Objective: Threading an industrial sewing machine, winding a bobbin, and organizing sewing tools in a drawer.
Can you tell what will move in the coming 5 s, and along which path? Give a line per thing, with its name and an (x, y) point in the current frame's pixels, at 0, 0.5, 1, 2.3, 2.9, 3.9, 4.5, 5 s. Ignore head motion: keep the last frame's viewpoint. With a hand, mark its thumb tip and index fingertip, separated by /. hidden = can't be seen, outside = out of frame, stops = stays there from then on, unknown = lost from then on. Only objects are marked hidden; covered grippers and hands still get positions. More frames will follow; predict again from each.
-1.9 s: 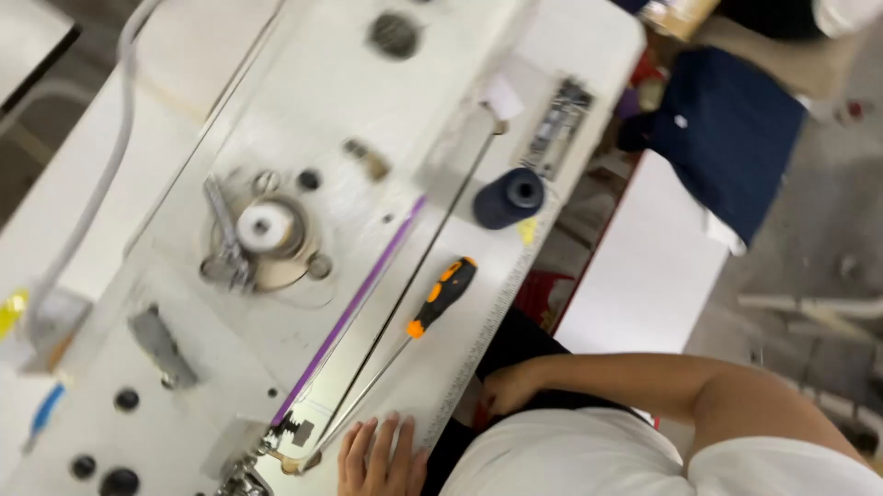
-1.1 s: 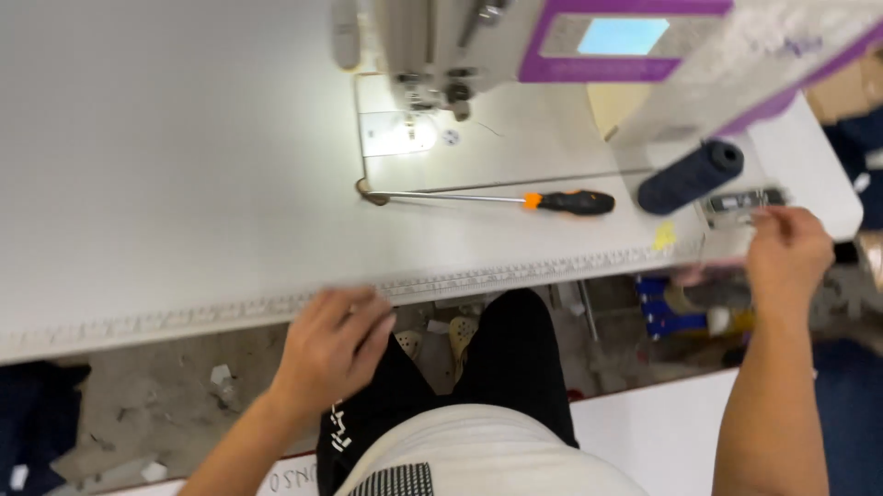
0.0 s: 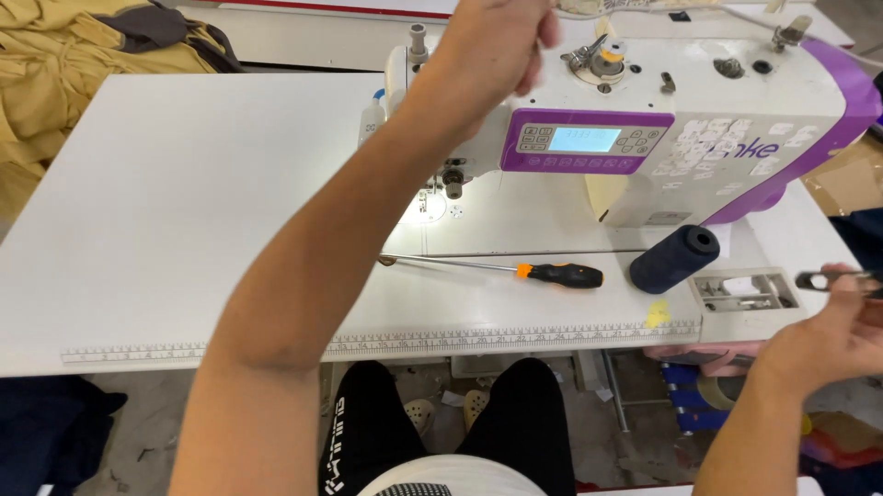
black thread snips: (835, 281) (638, 54) hidden (544, 313) (522, 315) (801, 255) outside outside
navy thread cone: (673, 259) (673, 259) (673, 259) (673, 259) (673, 259) (696, 249) (851, 27) outside
left hand: (540, 8)/(547, 29) outside outside (486, 308)/(501, 313) (469, 294)/(482, 294) (483, 317)/(478, 303) (775, 77)/(775, 39) outside/(831, 2)
right hand: (846, 270)/(850, 284) (611, 66)/(640, 85) unknown

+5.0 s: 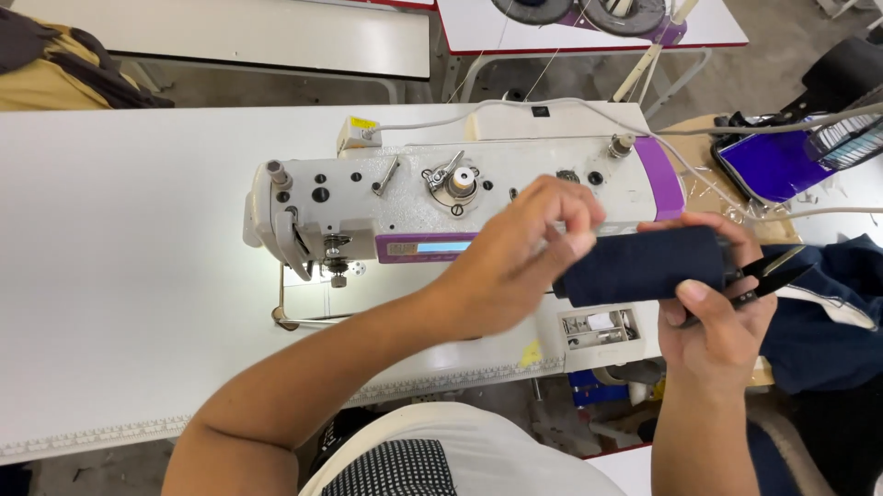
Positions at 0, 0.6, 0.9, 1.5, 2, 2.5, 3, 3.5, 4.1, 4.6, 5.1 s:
black thread snips: (762, 277) hidden hidden hidden outside outside outside outside (686, 150) (704, 166) (807, 243)
navy thread cone: (643, 266) (856, 120) outside outside outside outside stops
thin yellow thread: hidden hidden hidden hidden hidden hidden hidden hidden hidden (688, 71) (785, 92)
left hand: (586, 234)/(577, 245) (461, 68)/(461, 85) (605, 17)/(608, 28) (602, 13)/(599, 32) (599, 16)/(598, 35) (592, 24)/(593, 39) (552, 8)/(551, 29) (554, 28)/(555, 44) (555, 54)/(551, 66) (589, 284)/(600, 299) (686, 218)/(768, 229)
right hand: (688, 282)/(688, 225) outside outside outside outside outside (704, 1)/outside outside (643, 131)/(607, 135) (669, 130)/(648, 133) (747, 243)/(760, 243)

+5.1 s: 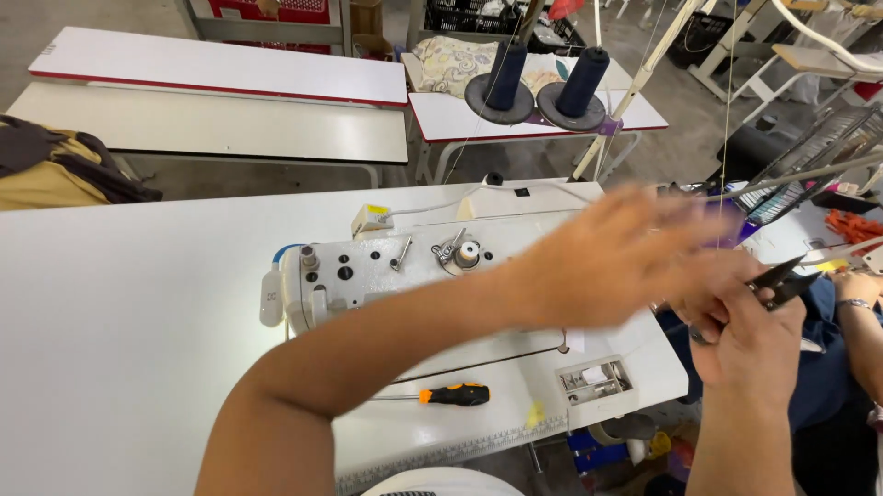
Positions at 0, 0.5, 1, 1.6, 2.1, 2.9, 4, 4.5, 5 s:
black thread snips: (770, 285) (837, 278) (771, 239) (719, 242) (731, 276) (641, 315) (594, 242) (583, 309) (469, 323)
thin yellow thread: (726, 172) (724, 224) (668, 198) (664, 195) (681, 237) (597, 269) (509, 273) (449, 330) (447, 349)
left hand: (677, 271)/(745, 275) (708, 210)/(707, 215) (635, 189)/(662, 193) (643, 184)/(648, 197) (655, 213)/(645, 215) (604, 231)/(619, 222) (470, 319)/(472, 333) (424, 344)/(431, 353) (414, 347)/(425, 350)
right hand: (724, 289)/(733, 288) (759, 242)/(742, 243) (697, 213)/(678, 214) (656, 210)/(657, 200) (733, 238)/(725, 250) (592, 296)/(576, 297) (539, 236)/(533, 243) (563, 308)/(543, 316) (474, 324)/(480, 350)

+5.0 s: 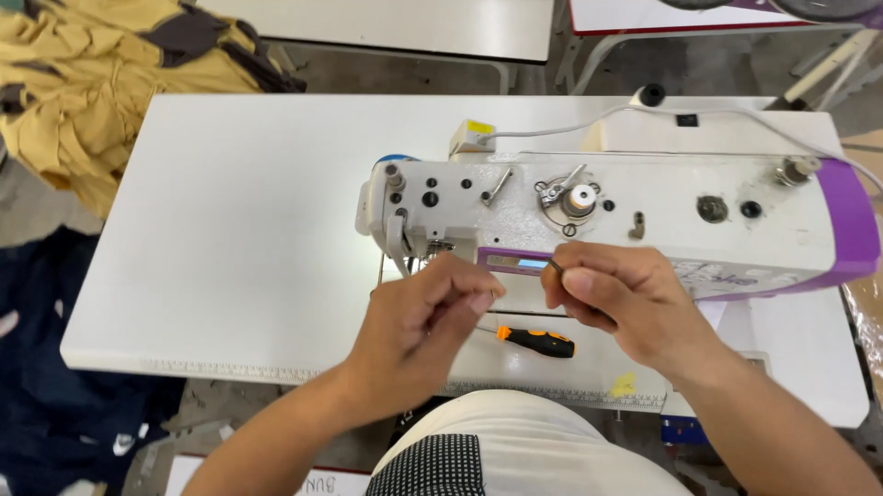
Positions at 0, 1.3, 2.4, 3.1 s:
black and orange screwdriver: (498, 332) (498, 332) outside outside
black thread snips: (559, 271) (406, 355) outside outside
left hand: (479, 290)/(493, 295) (97, 343)/(120, 314) (421, 355)/(432, 342) (399, 364)/(411, 349)
right hand: (563, 275)/(565, 305) (425, 381)/(439, 357) outside outside

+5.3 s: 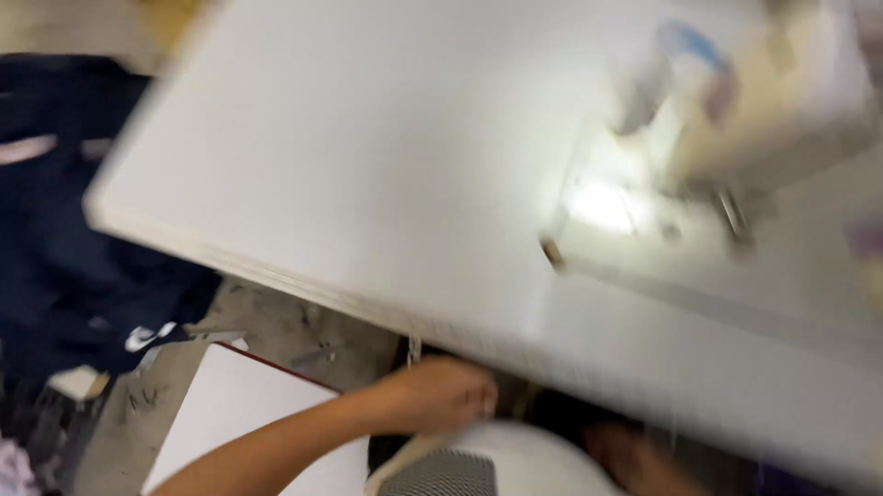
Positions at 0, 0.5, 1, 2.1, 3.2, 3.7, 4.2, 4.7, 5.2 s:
thin yellow thread: hidden hidden hidden (604, 364) (495, 423) (494, 393) (536, 329) (497, 363) (511, 383)
left hand: (482, 406)/(485, 415) (567, 450)/(571, 431) (593, 292)/(599, 268) (539, 458)/(529, 463) (544, 374)/(537, 393) (446, 410)/(475, 398) (542, 319)/(563, 329) (468, 368)/(495, 359) (494, 395)/(504, 401)

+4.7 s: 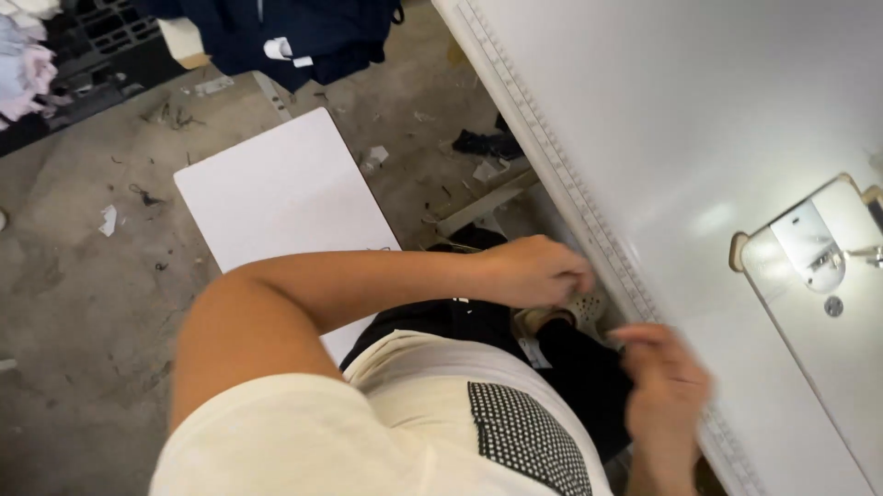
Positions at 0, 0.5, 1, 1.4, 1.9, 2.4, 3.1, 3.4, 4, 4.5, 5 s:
black thread snips: hidden outside outside outside (606, 359) (594, 319) (614, 284) (648, 278) (622, 257) (579, 257) (595, 244)
thin yellow thread: (593, 296) (590, 321) (557, 290) (564, 311) (550, 309) (545, 299) (533, 259) (565, 271) (565, 240) (521, 238) (527, 231)
left hand: (571, 282)/(586, 294) (572, 319)/(574, 330) (547, 291)/(550, 296) (562, 302)/(563, 311) (556, 292)/(565, 298) (532, 280)/(544, 288) (526, 208)/(520, 160) (551, 287)/(544, 297) (569, 246)/(579, 249) (517, 182)/(525, 200) (505, 217)/(529, 219)
right hand: (635, 347)/(618, 336) (716, 495)/(711, 465) outside outside (586, 388)/(569, 365) (582, 324)/(565, 326) (569, 286)/(557, 283) (590, 270)/(589, 266) (554, 279)/(553, 206) (526, 258)/(517, 255) (555, 241)/(538, 245)

